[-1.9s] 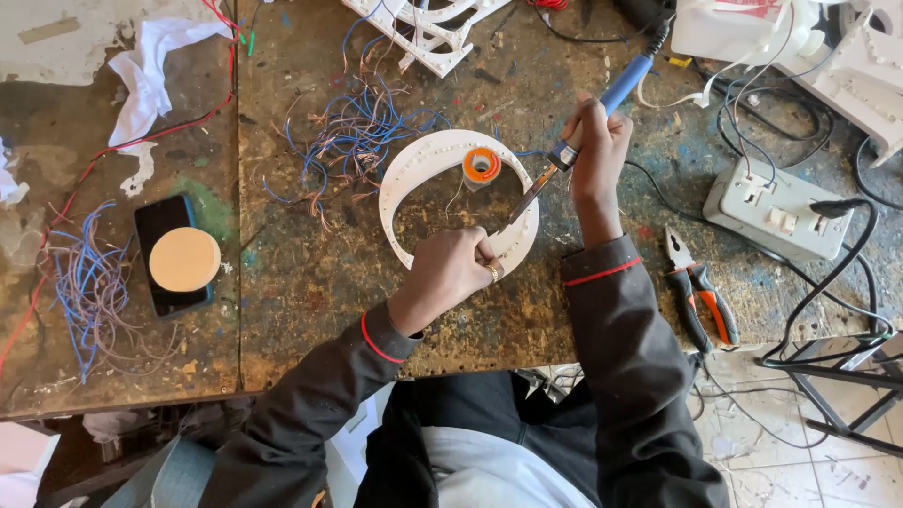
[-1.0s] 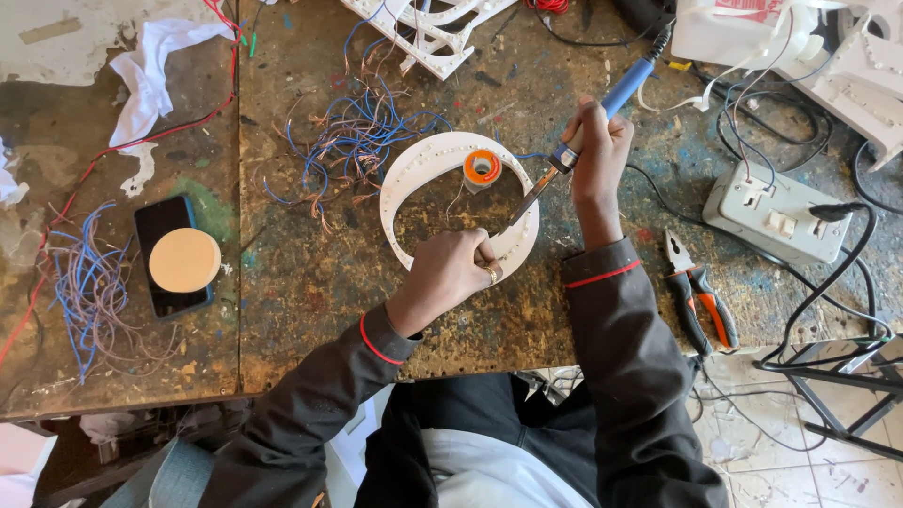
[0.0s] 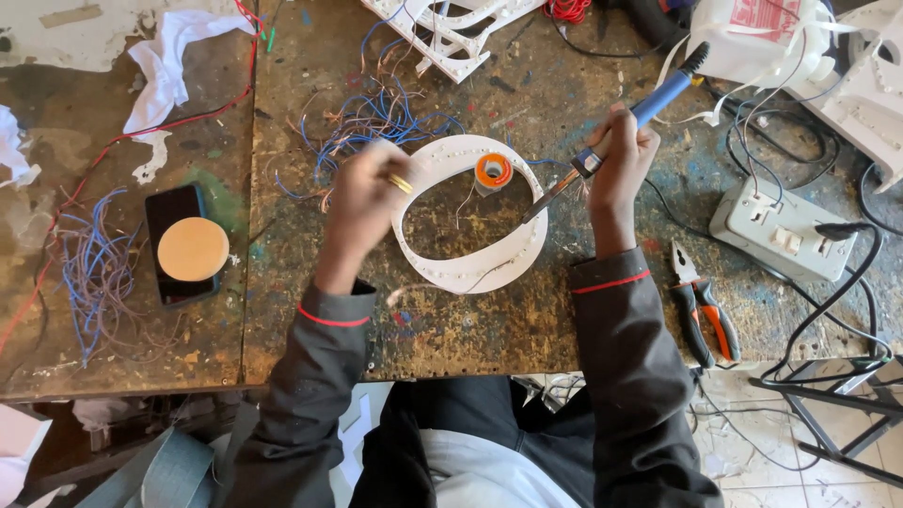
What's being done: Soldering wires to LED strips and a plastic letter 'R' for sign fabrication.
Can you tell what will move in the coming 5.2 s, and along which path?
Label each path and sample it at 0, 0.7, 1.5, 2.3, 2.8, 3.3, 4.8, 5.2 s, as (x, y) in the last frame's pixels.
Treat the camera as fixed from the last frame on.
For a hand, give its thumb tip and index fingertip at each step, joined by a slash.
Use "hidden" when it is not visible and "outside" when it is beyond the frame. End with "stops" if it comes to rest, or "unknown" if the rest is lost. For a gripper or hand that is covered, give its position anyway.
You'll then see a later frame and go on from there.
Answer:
blue-handled soldering iron: (607, 145) (617, 140) (615, 140) (625, 128) (575, 97) (511, 144) (494, 159) (495, 156)
short blue wire: hidden hidden (273, 130) (222, 97) (332, 152) (451, 224) stops
left hand: (422, 165)/(418, 165) (321, 162)/(310, 162) (281, 131)/(284, 127) (206, 106)/(207, 104) (342, 119)/(349, 112) (468, 212)/(490, 220) (470, 220)/(467, 212) (472, 216)/(484, 218)
right hand: (612, 107)/(595, 141) (629, 105)/(606, 139) (626, 105)/(602, 140) (652, 97)/(621, 118) (588, 109)/(579, 94) (493, 197)/(515, 166) (481, 202)/(498, 189) (479, 198)/(494, 186)

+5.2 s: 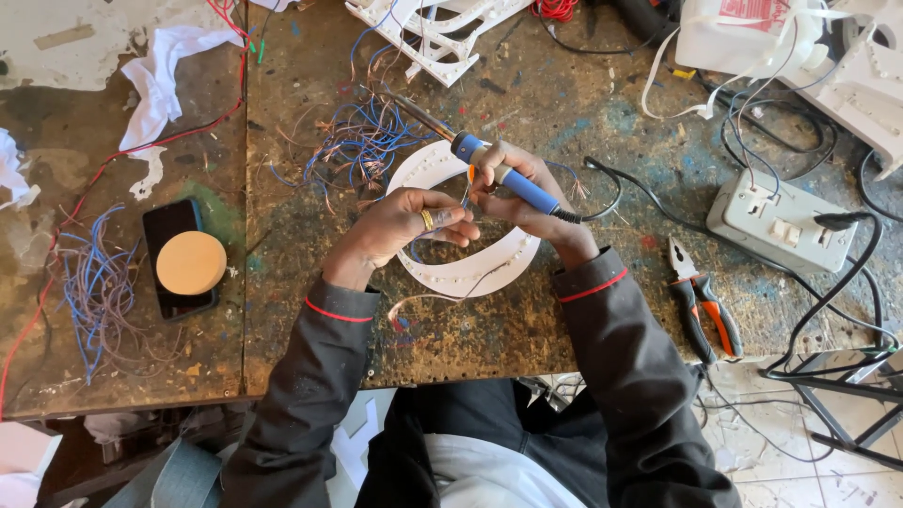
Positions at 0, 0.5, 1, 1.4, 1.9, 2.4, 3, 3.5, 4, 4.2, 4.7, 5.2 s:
blue-handled soldering iron: (483, 157) (540, 111) (573, 143) (540, 152) (537, 152) (537, 152) (537, 151) (538, 151) (543, 149) (565, 144) (592, 138) (588, 150)
short blue wire: (440, 226) (396, 196) (420, 231) (423, 235) (426, 236) (425, 236) (425, 235) (425, 235) (424, 235) (422, 232) (445, 332) (490, 283)
short brown wire: (450, 298) (450, 298) (450, 298) (450, 298) (450, 298) (450, 298) (450, 298) (450, 298) (450, 298) (450, 298) (450, 298) (446, 258)
left hand: (462, 217)/(475, 219) (386, 204)/(414, 184) (429, 228)/(434, 227) (435, 243)/(437, 236) (435, 244)/(438, 236) (435, 243)/(437, 237) (436, 243)/(438, 239) (434, 243)/(438, 239) (435, 240)/(438, 239) (427, 235)/(433, 235) (450, 347)/(454, 323) (488, 295)/(499, 279)
right hand: (468, 200)/(483, 186) (556, 123)/(548, 111) (579, 108)/(562, 139) (541, 120)/(525, 151) (540, 119)/(521, 153) (540, 118)/(523, 153) (542, 119)/(524, 152) (541, 117)/(524, 152) (546, 117)/(529, 151) (571, 106)/(551, 144) (601, 107)/(584, 140) (591, 116)/(584, 152)

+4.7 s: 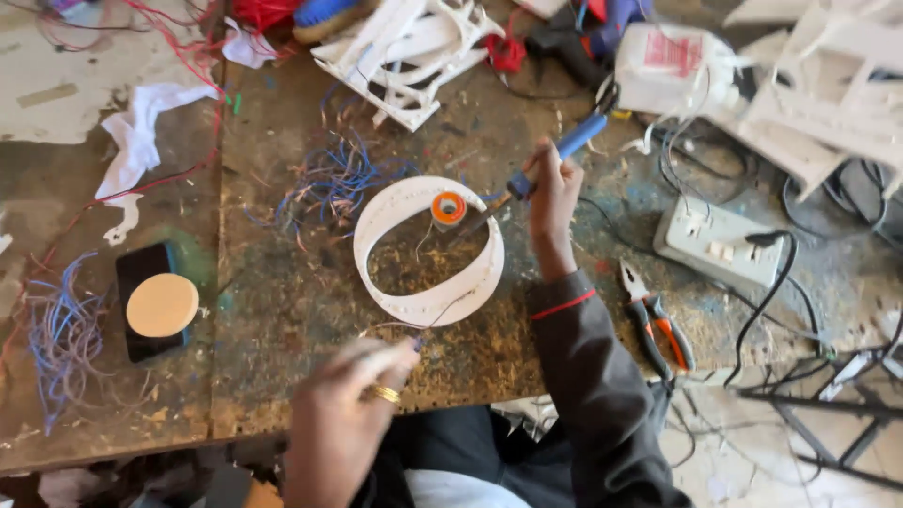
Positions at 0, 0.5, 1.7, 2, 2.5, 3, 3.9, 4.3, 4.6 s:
blue-handled soldering iron: (536, 171) (534, 181) (515, 196) (517, 195) (516, 195) (517, 196) (529, 194) (528, 196) (553, 203)
short blue wire: (402, 353) (453, 308) (455, 301) stops
short brown wire: (425, 326) (414, 286) stops
left hand: (407, 367)/(410, 344) (452, 320)/(462, 304) (464, 306)/(459, 306) stops
right hand: (542, 143)/(529, 172) (533, 151)/(530, 183) (502, 164)/(506, 201) (506, 163)/(509, 199) (504, 162)/(510, 200) (504, 164)/(509, 201) (518, 160)/(521, 199) (516, 163)/(522, 199) (557, 171)/(562, 196)

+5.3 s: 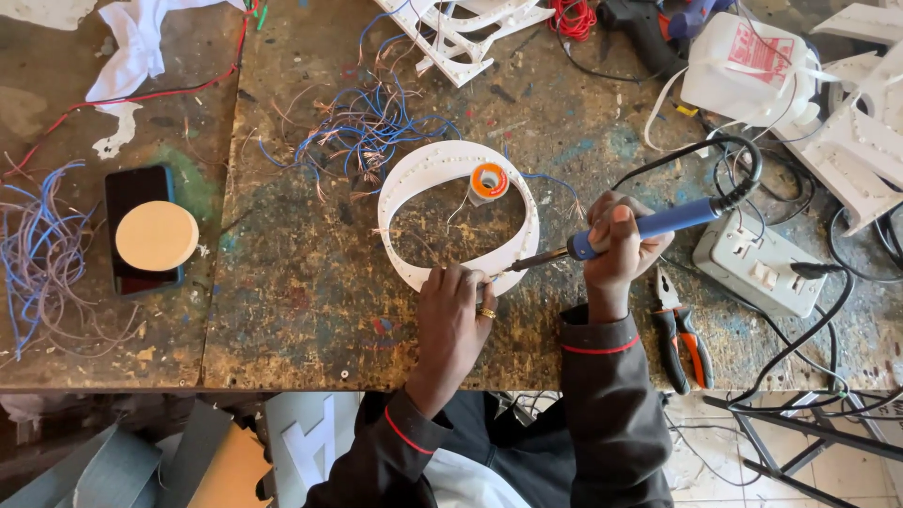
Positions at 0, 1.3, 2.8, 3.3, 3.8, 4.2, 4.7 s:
right hand: (622, 205)/(599, 242) (610, 203)/(589, 244) (625, 204)/(603, 247) (603, 205)/(583, 246) (617, 203)/(594, 244) stops

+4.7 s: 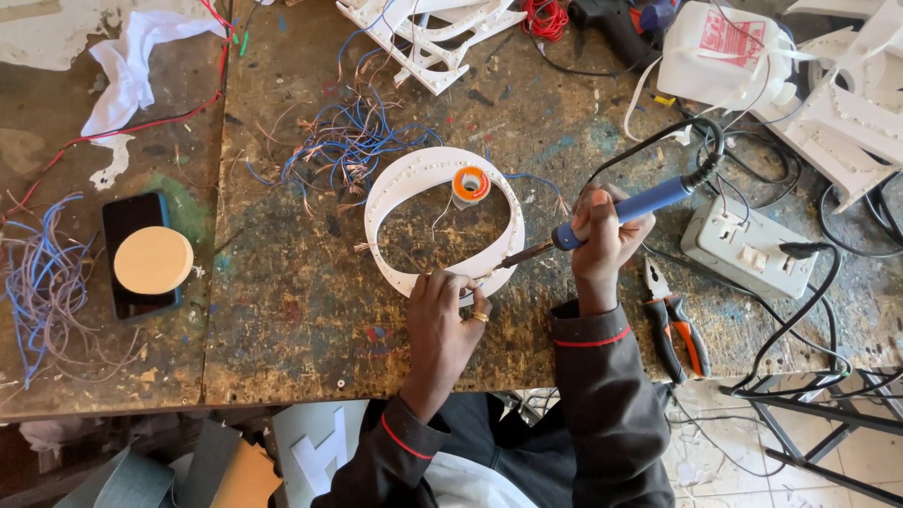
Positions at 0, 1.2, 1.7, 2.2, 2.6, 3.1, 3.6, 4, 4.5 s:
blue-handled soldering iron: (587, 229) (587, 227) (586, 225) (584, 226) (579, 223) (583, 222) (630, 211) (698, 134) (667, 155)
short blue wire: (468, 288) (464, 288) (465, 288) (452, 288) (412, 144) (424, 178) (449, 203) (412, 171) (489, 305)
short brown wire: (418, 270) hidden hidden (434, 281) (425, 283) stops
left hand: (474, 293)/(470, 293) (476, 288)/(470, 287) (478, 291)/(473, 286) (454, 297)/(453, 291) (422, 153)/(423, 142) (437, 174)/(436, 169) (454, 204)/(451, 200) (419, 171)/(412, 171) (491, 311)/(488, 303)
right hand: (596, 190)/(579, 234) (594, 188)/(577, 233) (594, 187)/(576, 232) (595, 187)/(575, 231) (587, 183)/(570, 227) (595, 185)/(586, 215) (660, 175)/(641, 210) (724, 102)/(710, 118) (697, 116)/(667, 149)

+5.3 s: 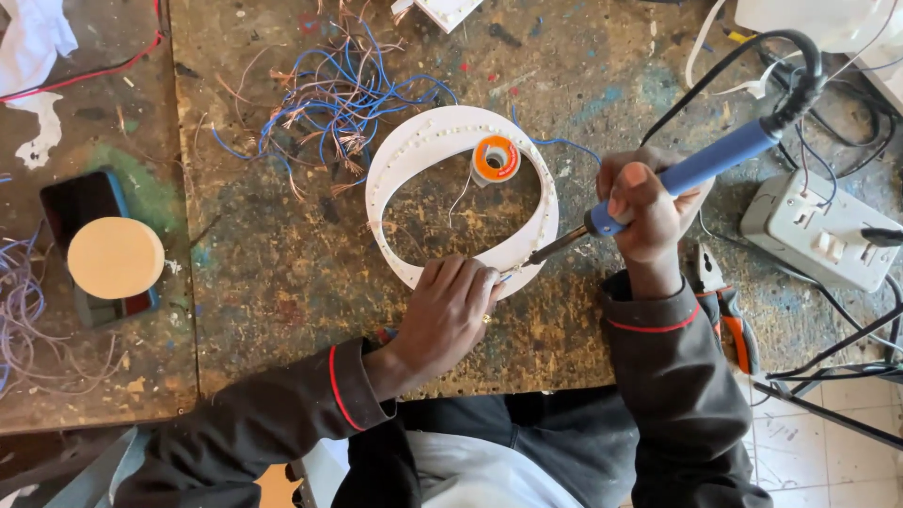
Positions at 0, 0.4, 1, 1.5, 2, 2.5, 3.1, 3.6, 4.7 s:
right hand: (626, 165)/(621, 209) (606, 179)/(604, 220) (624, 173)/(618, 214) (608, 177)/(605, 220) stops

